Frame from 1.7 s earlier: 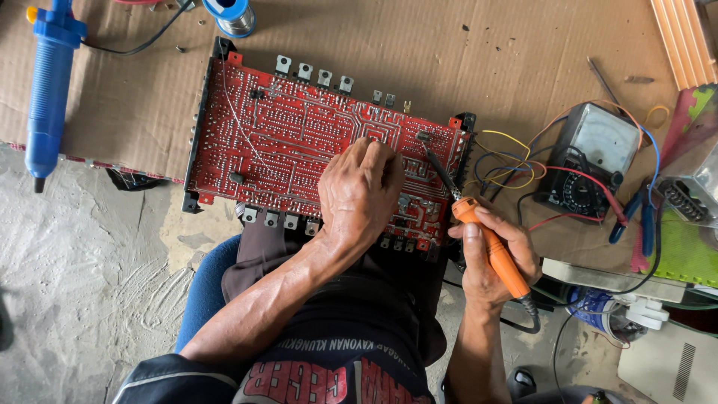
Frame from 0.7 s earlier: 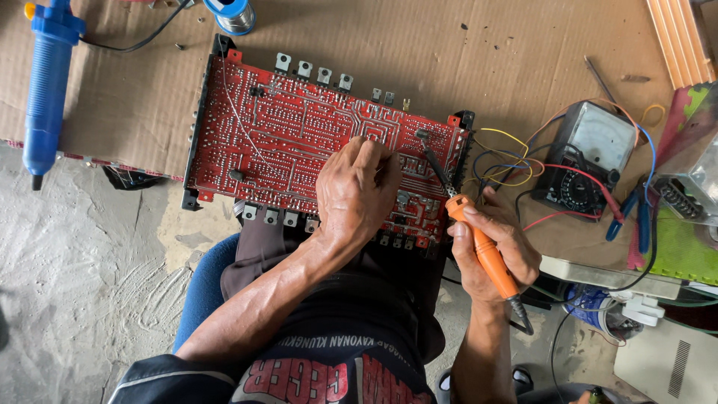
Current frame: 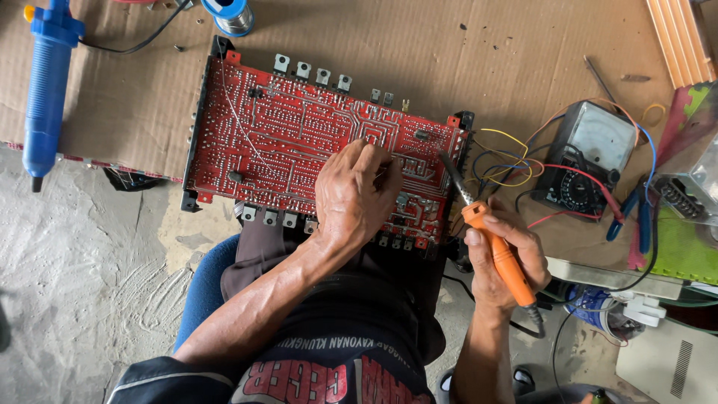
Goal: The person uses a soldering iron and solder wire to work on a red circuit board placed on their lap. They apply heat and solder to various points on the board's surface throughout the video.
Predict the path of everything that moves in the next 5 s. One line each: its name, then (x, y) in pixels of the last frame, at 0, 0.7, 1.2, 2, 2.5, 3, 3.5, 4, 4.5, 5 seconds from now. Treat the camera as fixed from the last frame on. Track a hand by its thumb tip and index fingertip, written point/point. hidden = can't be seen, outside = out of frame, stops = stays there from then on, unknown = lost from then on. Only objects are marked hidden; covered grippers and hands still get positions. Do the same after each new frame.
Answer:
orange soldering iron: (488, 233) (484, 234) (483, 233) (483, 233) (490, 222) (478, 223) (497, 227) (493, 231) (495, 226) (490, 223)
strand of solder wire: (258, 155) (259, 154) (261, 155) (259, 160) (273, 163) (295, 169) (256, 179) (256, 176) (252, 171) (250, 168)
left hand: (391, 165)/(386, 167) (391, 163)/(387, 165) (393, 163)/(388, 167) (395, 163)/(385, 164) (424, 189)/(414, 187) (424, 240)/(426, 232) (384, 181)/(380, 183) (382, 171)/(378, 172) (382, 162)/(378, 161) (382, 163)/(377, 166)
right hand: (473, 229)/(487, 218) (468, 226)/(480, 214) (468, 225)/(478, 212) (470, 224)/(476, 216) (465, 237)/(486, 222) (455, 226)/(473, 220) (487, 235)/(506, 216) (484, 224)/(494, 210) (487, 209)/(495, 202) (479, 206)/(489, 199)

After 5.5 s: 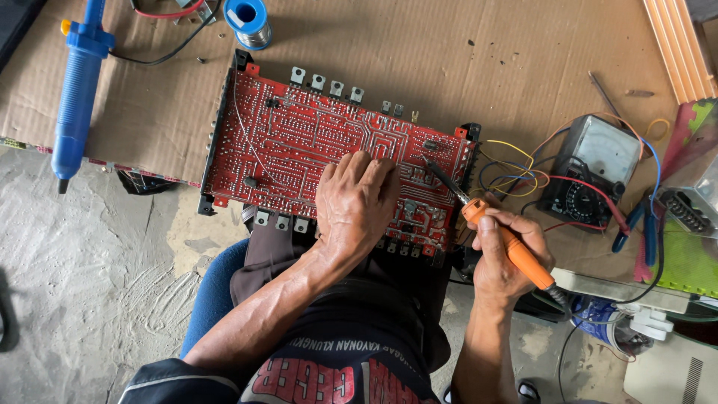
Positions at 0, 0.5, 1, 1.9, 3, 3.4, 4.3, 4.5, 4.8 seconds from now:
orange soldering iron: (495, 232) (494, 233) (492, 234) (495, 223) (495, 214) (510, 227) (516, 224) (517, 224) (523, 240)
strand of solder wire: (267, 175) (268, 175) (266, 174) (284, 172) (275, 144) (271, 143) (273, 156) (271, 157) (255, 153)
left hand: (394, 173)/(390, 171) (394, 171)/(393, 170) (393, 168)/(392, 169) (418, 209)/(415, 205) (404, 104)/(404, 106) (407, 94)/(411, 96) (414, 160)/(413, 160) (420, 175)/(415, 174) (401, 140)/(395, 139)
right hand: (484, 216)/(494, 209) (480, 220)/(491, 210) (482, 218)/(492, 209) (471, 230)/(493, 217) (458, 219)/(496, 204) (462, 227)/(510, 224) (503, 233)/(516, 217) (503, 230)/(528, 215) (517, 234)/(529, 223)

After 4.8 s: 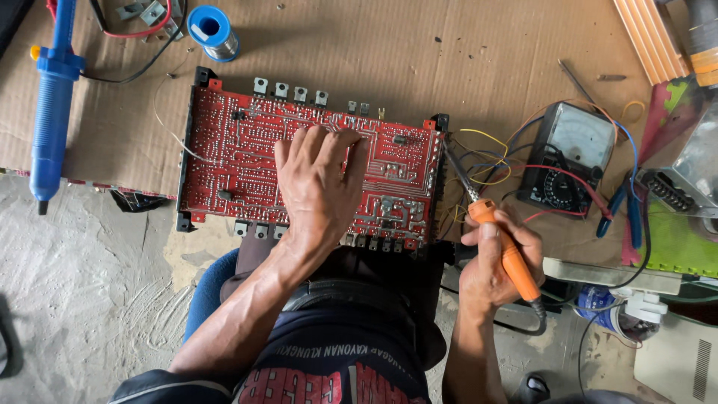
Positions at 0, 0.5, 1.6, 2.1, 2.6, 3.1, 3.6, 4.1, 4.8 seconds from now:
orange soldering iron: (496, 231) (488, 218) (484, 217) (484, 217) (484, 217) (492, 218) (486, 217) stops
strand of solder wire: (219, 163) (253, 162) (259, 164) stops
left hand: (365, 140)/(358, 139) (397, 141)/(394, 142) (398, 145)/(395, 146) (401, 144)/(398, 145) stops
right hand: (490, 226)/(501, 214) (482, 209)/(492, 199) (475, 203)/(483, 193) (475, 204)/(483, 194) (475, 205)/(484, 195) (486, 207)/(494, 194) (477, 204)/(486, 192) stops

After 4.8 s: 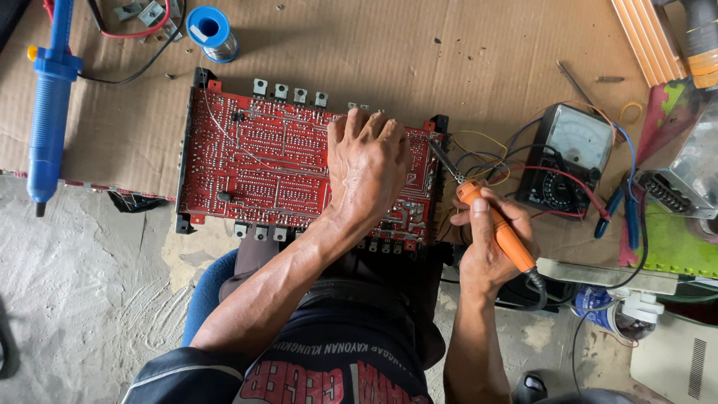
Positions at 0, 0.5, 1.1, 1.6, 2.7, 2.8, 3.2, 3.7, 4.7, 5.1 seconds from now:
orange soldering iron: (486, 215) (460, 203) (486, 227) (485, 230) (433, 233) (425, 233) (413, 242) (376, 253) (372, 263) (380, 256)
strand of solder wire: (261, 163) (236, 165) (210, 140) (204, 143) (127, 162) (97, 153) (195, 210) (213, 211) (232, 249) (234, 246)
left hand: (402, 141)/(399, 142) (347, 102)/(340, 105) (357, 101)/(352, 97) (347, 107)/(351, 107) (130, 166)/(135, 162) (97, 168)/(98, 158) (290, 261)/(293, 250) (308, 269)/(313, 258) (336, 280)/(334, 279) (339, 270)/(340, 270)
right hand: (479, 202)/(486, 193) (423, 216)/(456, 194) (432, 226)/(491, 223) (426, 225)/(484, 225) (384, 253)/(423, 237) (381, 248)/(415, 233) (375, 272)/(408, 258) (360, 271)/(367, 264) (356, 278)/(366, 273) (363, 272)/(374, 263)

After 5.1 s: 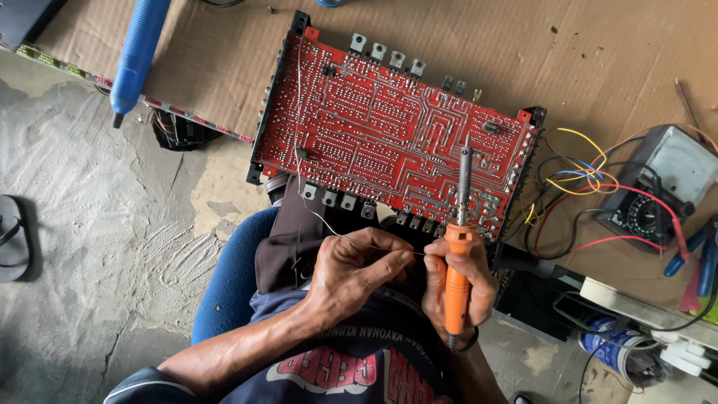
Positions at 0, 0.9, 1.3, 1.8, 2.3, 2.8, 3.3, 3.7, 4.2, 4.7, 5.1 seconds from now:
orange soldering iron: (460, 251) (480, 225) (427, 232) (454, 224) (476, 228) (437, 227) (420, 221) (417, 221) (414, 219) (419, 226) (414, 222)
strand of solder wire: (307, 208) (268, 209) (290, 211) (247, 213) (245, 214) (223, 202) (224, 197) (222, 196) (223, 196) (223, 204) (223, 204)
left hand: (408, 255)/(407, 255) (354, 195)/(353, 190) (383, 245)/(385, 238) (328, 206)/(324, 204) (313, 195)/(307, 196) (290, 181)/(284, 184) (289, 178)/(286, 182) (290, 179)/(285, 182) (292, 178)/(287, 179) (287, 187)/(280, 188) (282, 184)/(276, 187)
right hand: (435, 263)/(455, 257) (451, 232)/(464, 222) (401, 239)/(410, 234) (421, 229)/(438, 221) (465, 243)/(488, 226) (433, 227)/(438, 212) (413, 220)/(418, 208) (410, 220)/(415, 209) (406, 221)/(413, 208) (416, 226)/(422, 208) (408, 223)/(413, 209)

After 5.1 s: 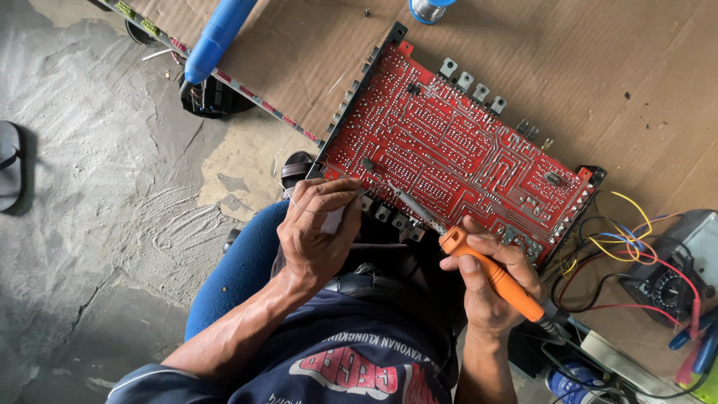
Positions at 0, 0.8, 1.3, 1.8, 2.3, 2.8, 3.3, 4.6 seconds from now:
orange soldering iron: (475, 259) (471, 257) (485, 259) (450, 258) (449, 261) (497, 248) (517, 261) (435, 266)
strand of solder wire: (297, 205) (297, 203) (300, 209) (322, 216) (261, 199) (280, 192) (295, 187) (252, 156)
left hand: (358, 196)/(355, 200) (357, 193)/(356, 198) (369, 212)/(365, 211) (394, 254)/(393, 253) (324, 206)/(318, 205) (312, 203)/(317, 209) (350, 181)/(352, 202) (306, 168)/(298, 178)
right hand: (469, 259)/(475, 246) (464, 255)/(471, 243) (477, 263)/(491, 244) (426, 261)/(434, 255) (444, 268)/(445, 247) (475, 260)/(490, 244) (496, 270)/(511, 254) (424, 264)/(422, 256)

